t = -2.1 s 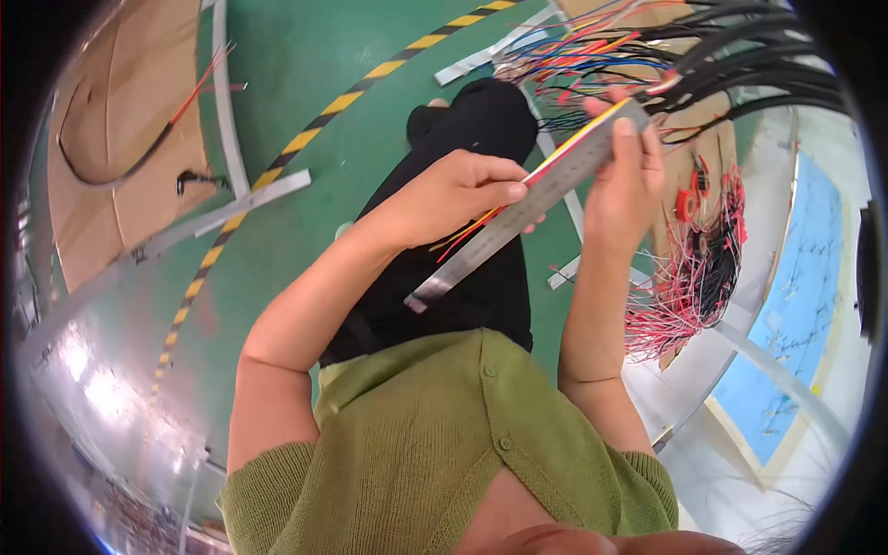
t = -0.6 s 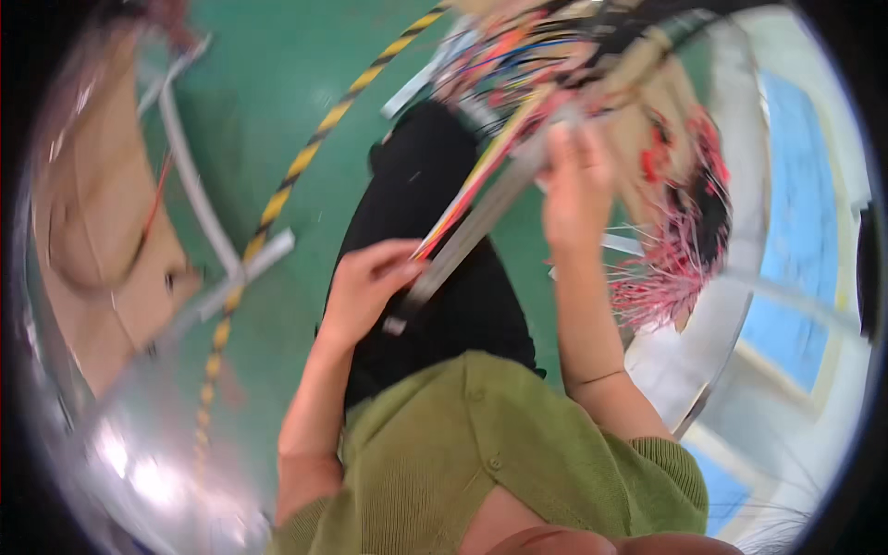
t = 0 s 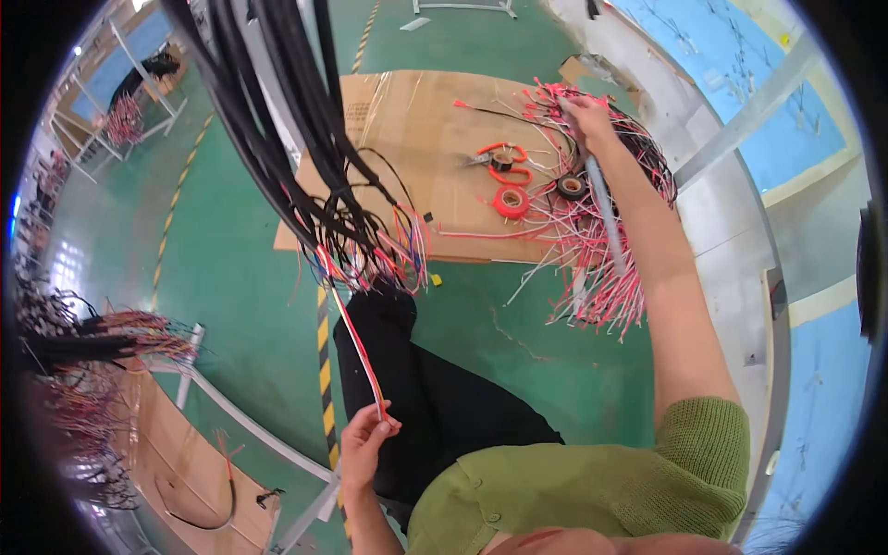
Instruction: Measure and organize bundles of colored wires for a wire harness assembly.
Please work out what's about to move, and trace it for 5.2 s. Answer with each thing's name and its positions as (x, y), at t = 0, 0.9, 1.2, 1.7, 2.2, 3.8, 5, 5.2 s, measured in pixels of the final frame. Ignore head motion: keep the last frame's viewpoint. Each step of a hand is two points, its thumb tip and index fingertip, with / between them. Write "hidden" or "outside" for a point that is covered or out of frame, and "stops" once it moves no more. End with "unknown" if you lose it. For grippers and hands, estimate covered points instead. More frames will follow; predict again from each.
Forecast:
steel ruler: (599, 191) (544, 179) (544, 179) (544, 179) (544, 179) hidden hidden hidden
black cable with colored wire ends: (352, 333) (370, 347) (374, 352) (389, 339) (425, 326) (360, 373) (371, 364) (370, 363)
thin black lead with red and white ends: hidden hidden hidden (688, 192) (455, 305) (317, 319) (319, 305) (317, 304)
left hand: (387, 422)/(386, 402) (328, 321)/(346, 302) (331, 309)/(345, 306) (349, 301)/(365, 280) (439, 336)/(461, 326) (373, 397)/(405, 405) (389, 412)/(419, 416) (388, 412)/(418, 416)
right hand: (560, 101)/(558, 101) (393, 376)/(387, 374) (618, 206)/(615, 202) (690, 158)/(686, 160) (458, 278)/(440, 266) (320, 309)/(308, 303) (321, 269)/(313, 266) (320, 269)/(311, 267)

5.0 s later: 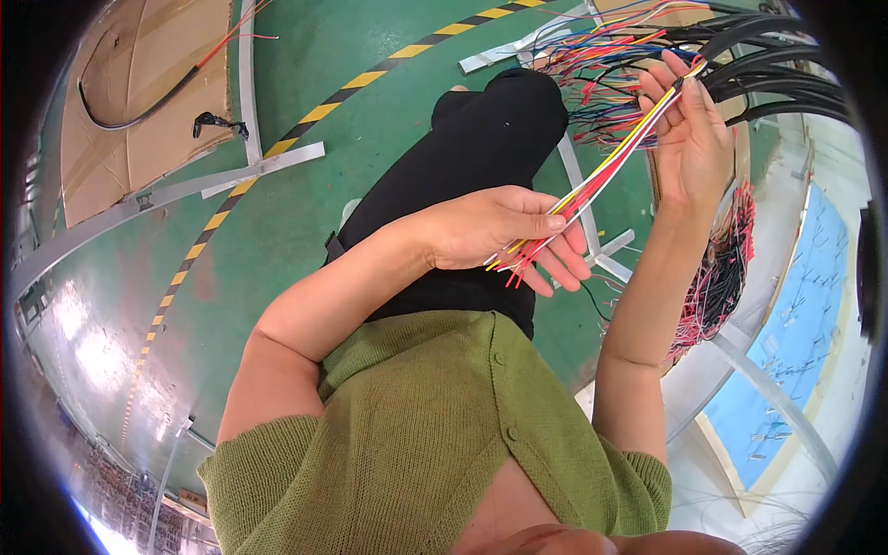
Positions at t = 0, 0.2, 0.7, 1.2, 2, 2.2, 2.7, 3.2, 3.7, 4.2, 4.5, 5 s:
black cable with colored wire ends: (610, 164) (609, 161) (611, 164) (615, 148) (601, 161) (600, 165) (608, 163) (611, 162) (603, 165) (573, 164) (570, 163) (565, 169)
thin black lead with red and white ends: (677, 92) (675, 89) (678, 86) (670, 89) (675, 87) (674, 89) (674, 89) (675, 93) (665, 90) (645, 110) (644, 118) (672, 114)
left hand: (568, 215)/(577, 250) (567, 214)/(575, 250) (566, 210)/(576, 248) (601, 208)/(577, 204) (564, 209)/(559, 228) (563, 219)/(556, 233) (563, 218)/(561, 237) (565, 217)/(560, 242) (559, 220)/(558, 242) (497, 226)/(492, 244) (465, 228)/(456, 250) (474, 232)/(469, 258)
right hand: (693, 82)/(667, 58) (689, 78)/(663, 55) (692, 78)/(667, 59) (680, 75)/(658, 54) (680, 75)/(659, 55) (681, 78)/(662, 58) (683, 78)/(666, 58) (684, 78)/(664, 60) (672, 78)/(656, 57) (665, 97)/(647, 82) (694, 106)/(648, 68) (683, 97)/(666, 76)

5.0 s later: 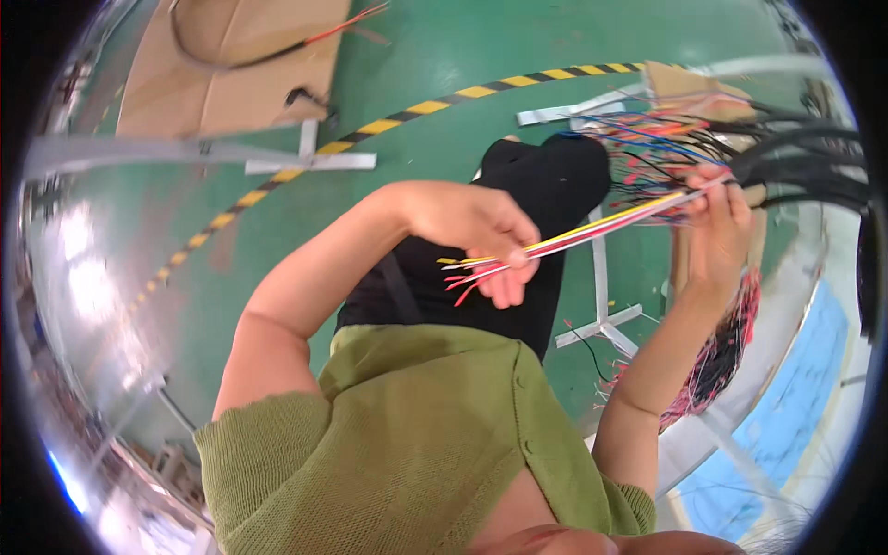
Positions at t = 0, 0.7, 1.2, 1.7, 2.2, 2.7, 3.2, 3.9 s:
black cable with colored wire ends: (610, 225) (606, 220) (605, 202) (647, 192) (638, 178) (645, 176) (652, 182) (643, 193)
thin black lead with red and white ends: (701, 193) (694, 180) (679, 173) (680, 173) (673, 158) (689, 154) (678, 171) hidden
black tape roll: (710, 330) (710, 330) (710, 330) (710, 330) (710, 330) (710, 330) (743, 342) (668, 167)
left hand: (529, 261)/(518, 284) (527, 260)/(525, 271) (551, 249)/(551, 239) (658, 180)/(656, 198) (655, 160)/(647, 181) (662, 160)/(648, 183) (664, 175)/(653, 201) (666, 189)/(646, 222)
right hand: (711, 181)/(701, 162) (716, 177)/(704, 156) (692, 162)/(681, 155) (690, 171)/(675, 160) (701, 287)/(700, 282) (739, 306)/(737, 307) (732, 345)/(734, 343) (680, 208)/(649, 127)

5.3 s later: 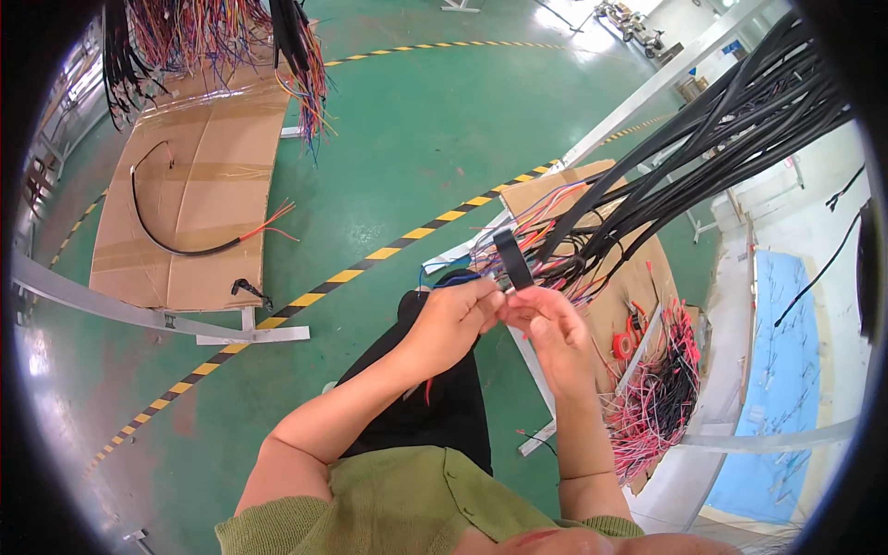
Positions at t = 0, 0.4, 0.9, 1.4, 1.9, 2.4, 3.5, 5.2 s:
black cable with colored wire ends: (479, 308) (508, 357) (482, 317) (486, 320) (486, 307) (480, 311) (494, 306) (480, 284)
black tape roll: (512, 259) (525, 293) (516, 322) (529, 326) (514, 320) (515, 318) (538, 318) (676, 379)
left hand: (497, 296)/(492, 308) (519, 333)/(506, 362) (496, 316)/(489, 322) (504, 315)/(492, 327) (494, 304)/(487, 324) (490, 308)/(482, 324) (519, 297)/(516, 320) (488, 252)/(493, 268)
right hand: (539, 328)/(524, 291) (567, 323)/(525, 221) (526, 325)/(512, 294) (525, 322)/(511, 308) (496, 333)/(498, 290) (506, 316)/(494, 305) (536, 285)/(527, 284) (669, 367)/(664, 366)

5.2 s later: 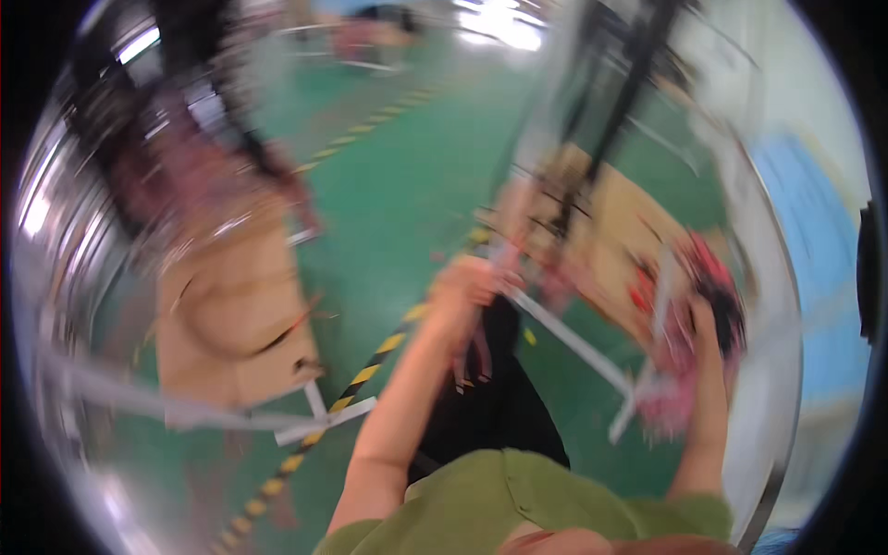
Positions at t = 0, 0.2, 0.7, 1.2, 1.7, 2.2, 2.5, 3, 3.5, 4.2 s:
black cable with colored wire ends: (479, 291) (469, 291) (509, 301) (543, 299) (571, 301) (588, 312) (584, 313) (580, 315) (562, 325) (499, 323)
black tape roll: (698, 298) (685, 299) (676, 301) (666, 302) stops
left hand: (473, 266)/(483, 276) (469, 256)/(482, 268) (514, 276)/(527, 278) (540, 288)/(542, 291) (555, 267)/(557, 259) (567, 287)/(575, 283) (556, 301)/(562, 293) (556, 316)/(560, 308) (532, 330)/(537, 340) (436, 386)/(442, 389)
right hand: (688, 292)/(684, 294) (682, 295)/(681, 297) (657, 285)/(661, 282) (558, 263)/(551, 263) (573, 275)/(568, 275) (591, 287)/(589, 286) (589, 289)/(587, 286) (583, 290)/(583, 283) (569, 279)/(558, 284) (504, 288)/(497, 299)

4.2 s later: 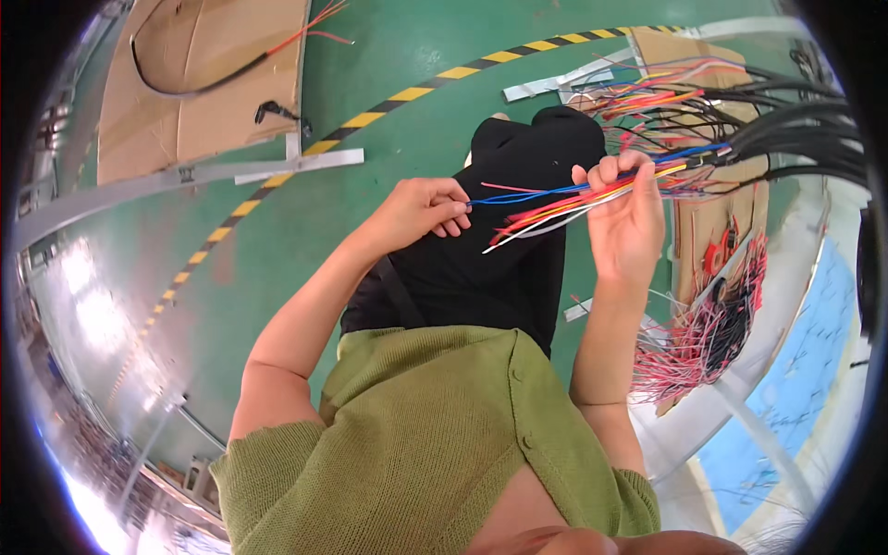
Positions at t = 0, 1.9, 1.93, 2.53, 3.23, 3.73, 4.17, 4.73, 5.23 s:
black cable with colored wire ends: (608, 191) (600, 178) (602, 176) (613, 178) (620, 188) (628, 186) (630, 192) (637, 198) (639, 191)
left hand: (461, 205)/(466, 210) (463, 222)/(460, 215) (460, 219)/(458, 213) (627, 142)/(641, 126) (658, 146)/(647, 160) (659, 152)/(660, 160) (665, 159)/(665, 167) (668, 169)/(671, 178) (676, 165)/(677, 176)
right hand: (657, 164)/(637, 167) (650, 142)/(630, 163) (649, 142)/(629, 163) (615, 163)/(590, 172) (695, 285)/(696, 279) (716, 289)/(718, 293) (719, 297)/(724, 300) (717, 262)/(735, 265) (722, 261)/(727, 266)

